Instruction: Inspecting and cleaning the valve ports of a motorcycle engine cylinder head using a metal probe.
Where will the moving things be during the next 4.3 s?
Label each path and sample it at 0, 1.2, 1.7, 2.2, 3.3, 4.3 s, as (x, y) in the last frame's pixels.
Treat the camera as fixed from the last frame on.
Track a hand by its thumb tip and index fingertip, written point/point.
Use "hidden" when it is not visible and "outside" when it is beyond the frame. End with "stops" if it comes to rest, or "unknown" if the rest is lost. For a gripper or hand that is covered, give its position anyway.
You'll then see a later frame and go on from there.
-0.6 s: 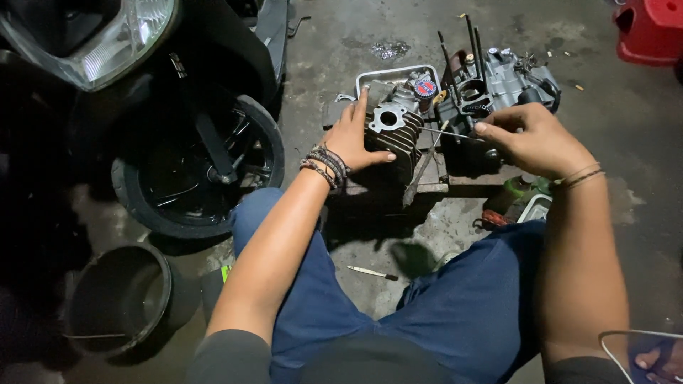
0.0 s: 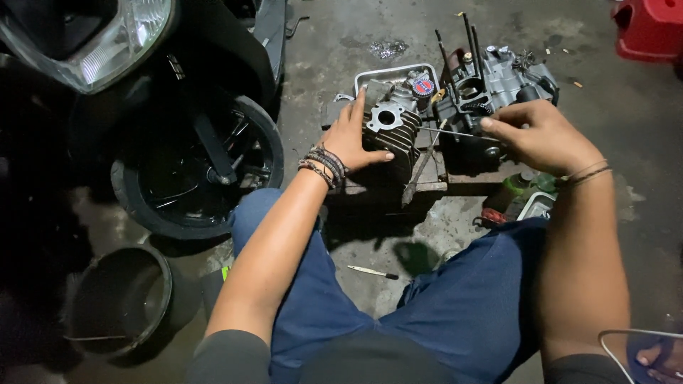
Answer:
right hand: (486, 124)/(489, 140) (479, 125)/(483, 138) (487, 121)/(491, 132) (478, 125)/(484, 133) stops

